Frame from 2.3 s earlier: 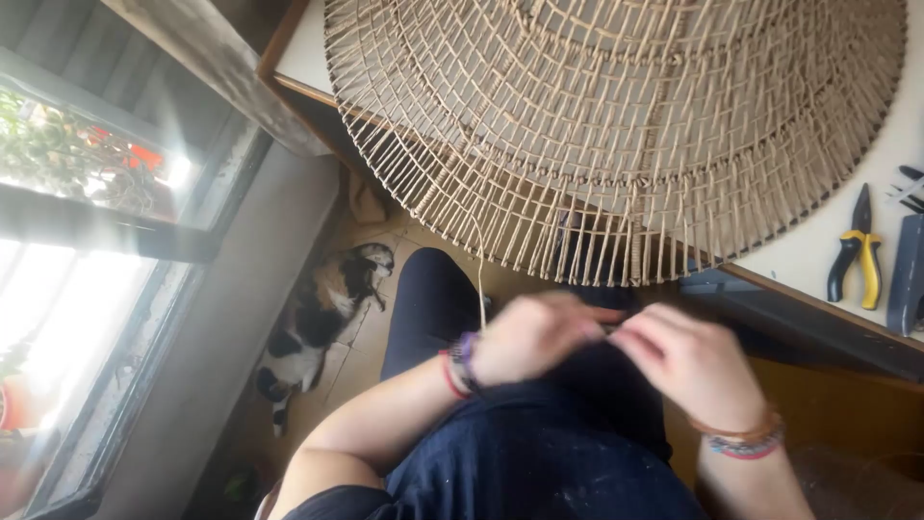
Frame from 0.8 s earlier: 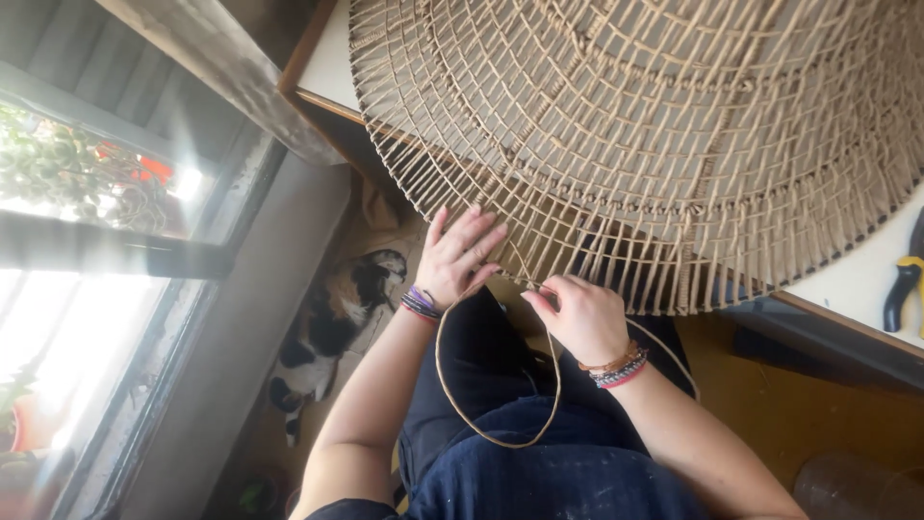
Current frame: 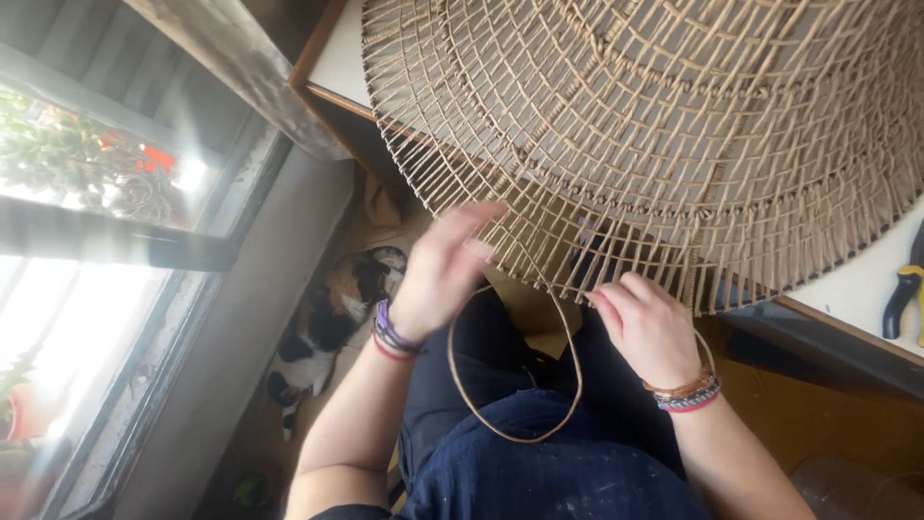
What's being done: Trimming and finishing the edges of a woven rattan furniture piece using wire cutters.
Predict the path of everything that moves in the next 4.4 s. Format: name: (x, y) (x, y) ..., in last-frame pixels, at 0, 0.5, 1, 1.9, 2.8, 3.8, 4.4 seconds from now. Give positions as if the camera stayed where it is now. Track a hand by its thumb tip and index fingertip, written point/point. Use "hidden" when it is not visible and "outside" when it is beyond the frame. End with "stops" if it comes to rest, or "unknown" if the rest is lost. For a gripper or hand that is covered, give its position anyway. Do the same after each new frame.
yellow and black needle-nose pliers: (912, 277) (912, 277) (912, 277) (914, 274) (556, 326) (599, 353) (592, 331)
long thin rattan strand: (513, 439) (532, 388) (470, 365) (518, 327) (366, 337) (351, 325) (374, 313)
left hand: (481, 254)/(500, 203) (530, 307)/(537, 268) (623, 369)/(666, 344) (670, 314)/(684, 315) (509, 245)/(503, 247) (555, 278)/(551, 272) (558, 283)/(545, 233)
right hand: (589, 299)/(596, 296) (645, 354)/(648, 348) (659, 383)/(663, 375) (873, 302)/outside (565, 376)/(534, 351) (608, 392)/(585, 373) (603, 359)/(604, 347)

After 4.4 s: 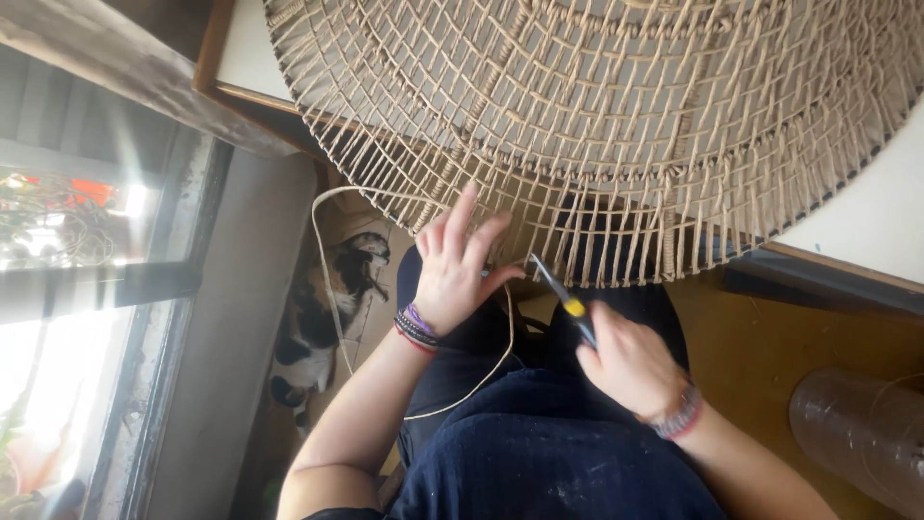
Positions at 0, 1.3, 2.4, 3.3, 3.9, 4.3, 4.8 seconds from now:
yellow and black needle-nose pliers: (573, 308) (669, 355) (650, 300) (659, 303) (707, 324) (687, 293) (823, 296)
long thin rattan strand: (339, 332) (340, 321) (343, 321) (388, 329) (390, 332) (388, 320) (329, 331)
left hand: (528, 268)/(505, 218) (579, 290)/(586, 264) (598, 281)/(587, 221) (611, 272)/(592, 272) (646, 269)/(632, 270) (643, 271)/(625, 262) (631, 295)/(610, 286)
right hand: (588, 335)/(588, 323) (674, 387)/(663, 366) (653, 342)/(660, 305) (667, 342)/(634, 334) (703, 356)/(672, 336) (694, 333)/(666, 323) (799, 314)/(811, 286)

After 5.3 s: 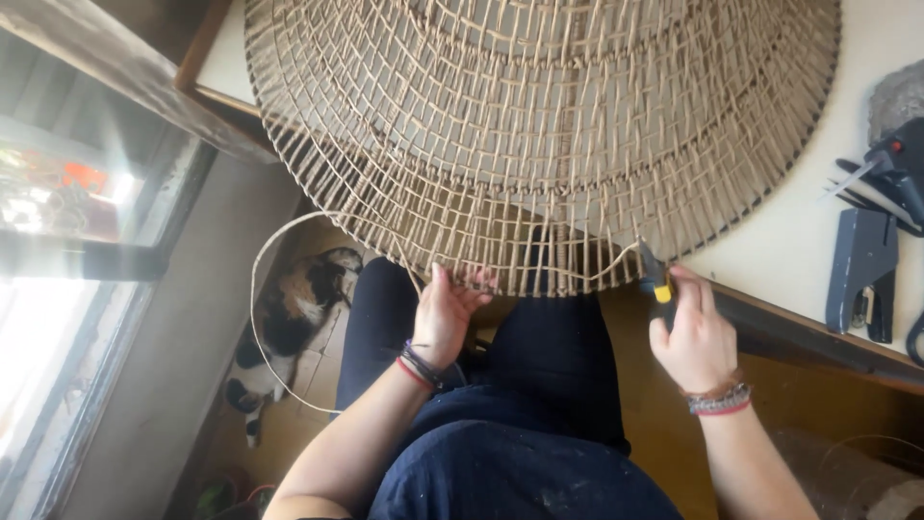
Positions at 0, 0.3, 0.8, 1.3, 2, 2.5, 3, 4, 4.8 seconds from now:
yellow and black needle-nose pliers: (661, 292) (584, 334) (510, 342) (480, 318) (527, 342) (512, 319) (637, 351) (774, 253) (774, 253)
large round woven rattan piece: (541, 101) (545, 113) (513, 114) stops
long thin rattan strand: (254, 311) (239, 254) (252, 253) (265, 232) (254, 232) (263, 230) (240, 239) (202, 253) (172, 294)
left hand: (434, 264)/(463, 271) (359, 236)/(381, 248) (448, 302)/(446, 304) (437, 269)/(429, 273) (475, 287)/(465, 285) (480, 290)/(456, 267) (473, 301)/(456, 242) (394, 259)/(403, 255) (399, 259)/(405, 259)
right hand: (659, 323)/(672, 281) (590, 346)/(591, 326) (522, 372)/(511, 362) (493, 365)/(469, 353) (543, 382)/(521, 366) (524, 359)/(511, 353) (650, 384)/(643, 371) (514, 286)/(531, 279) (561, 297)/(578, 297)

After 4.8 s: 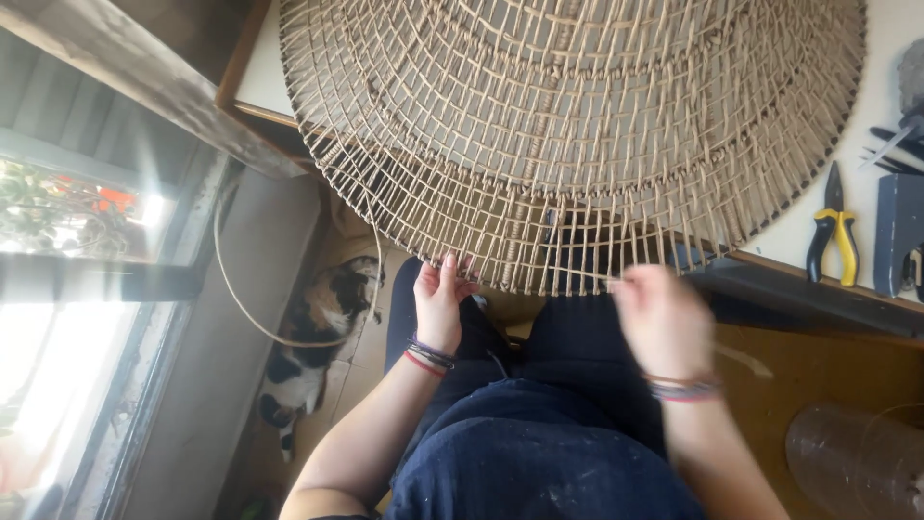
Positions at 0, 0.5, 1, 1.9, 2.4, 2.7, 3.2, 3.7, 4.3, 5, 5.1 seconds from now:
long thin rattan strand: (238, 303) (271, 263) (267, 227) (299, 230) (335, 226) (349, 233) (516, 265) (536, 264) stops
left hand: (450, 255)/(454, 254) (451, 254)/(454, 258) (379, 241)/(355, 233) (438, 258)/(401, 231) (494, 286)/(475, 287) (503, 279)/(478, 284) (497, 278)/(476, 287) (370, 232)/(384, 226) (340, 215)/(364, 197) (460, 247)/(412, 198) (491, 272)/(473, 225)
right hand: (618, 279)/(635, 278) (604, 274)/(621, 271) (591, 279)/(604, 278) (619, 275)/(619, 288) (640, 281)/(648, 287) (619, 272)/(644, 290) (574, 278)/(597, 291) (592, 272)/(618, 287) (592, 261)/(631, 293) (585, 264)/(625, 293) (584, 268)/(624, 295)

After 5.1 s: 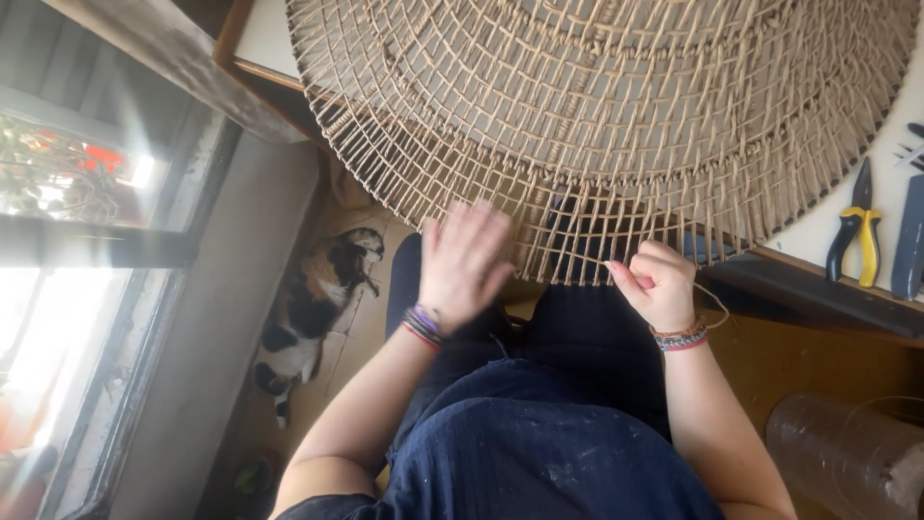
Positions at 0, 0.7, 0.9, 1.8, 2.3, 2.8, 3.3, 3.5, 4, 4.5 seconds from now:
yellow and black needle-nose pliers: (859, 218) (859, 218) (859, 218) (859, 218) (859, 218) (859, 218) (859, 218) (859, 218) (859, 218) (861, 245)
long thin rattan strand: (563, 254) (569, 254) (578, 259) (543, 267) hidden hidden hidden hidden hidden hidden
long thin rattan strand: hidden hidden hidden (380, 197) (577, 286) (568, 304) (462, 349) (352, 391) (471, 309) (504, 307)
left hand: (511, 259)/(497, 210) (534, 286)/(529, 242) (427, 249)/(404, 232) (335, 163)/(371, 171) (545, 291)/(563, 270) (481, 295)/(494, 291) (573, 342)/(580, 304) (509, 309)/(507, 281) (629, 316)/(639, 303) (651, 286)/(653, 285)
right hand: (609, 261)/(648, 291) (614, 257)/(652, 286) (641, 267)/(660, 259) (583, 280)/(590, 284) (602, 302)/(612, 292) (656, 331)/(658, 321) (594, 336)/(590, 329) (637, 324)/(640, 315) (682, 313)/(681, 310) (828, 264)/(871, 269)

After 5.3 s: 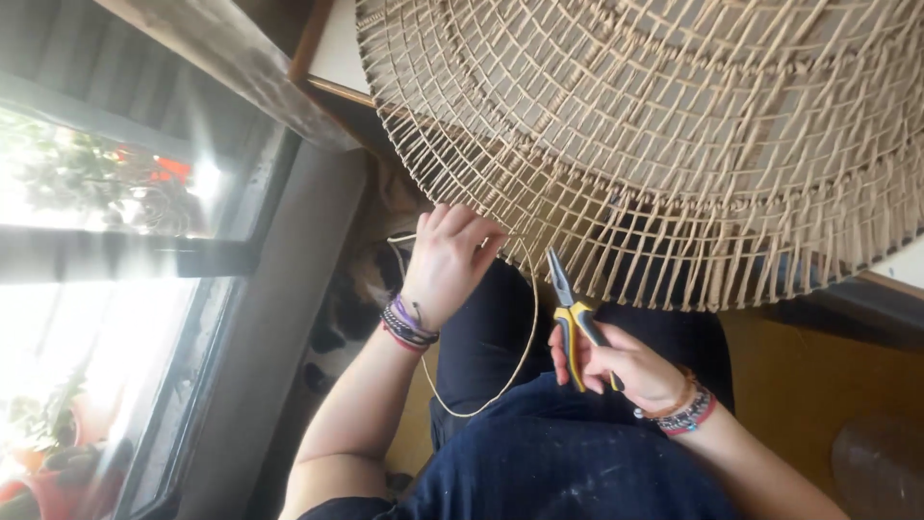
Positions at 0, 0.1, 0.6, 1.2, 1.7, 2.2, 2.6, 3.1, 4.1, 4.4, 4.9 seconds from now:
yellow and black needle-nose pliers: (573, 313) (560, 311) (575, 304) (588, 321) (663, 352) (609, 316) (681, 365) (644, 320) (677, 327) (741, 348) (725, 345)
long thin rattan strand: (462, 415) (458, 405) (452, 385) (459, 377) (456, 373) (405, 309) (397, 302) (406, 310) (421, 322) (399, 317) (422, 332)
left hand: (503, 239)/(495, 235) (508, 236)/(499, 234) (518, 231)/(500, 218) (548, 250)/(539, 250) (559, 263)/(558, 236) (578, 271)/(564, 270) (588, 293)/(585, 256) (608, 278)/(590, 282) (644, 281)/(630, 280) (645, 292)/(630, 262) (677, 292)/(660, 295)
right hand: (585, 368)/(553, 347) (571, 362)/(538, 342) (581, 343)/(585, 322) (597, 361)/(566, 346) (673, 383)/(671, 366) (628, 364)/(595, 349) (681, 406)/(690, 370) (667, 369)/(629, 354) (694, 366)/(657, 354) (751, 379)/(752, 353) (744, 387)/(703, 366)

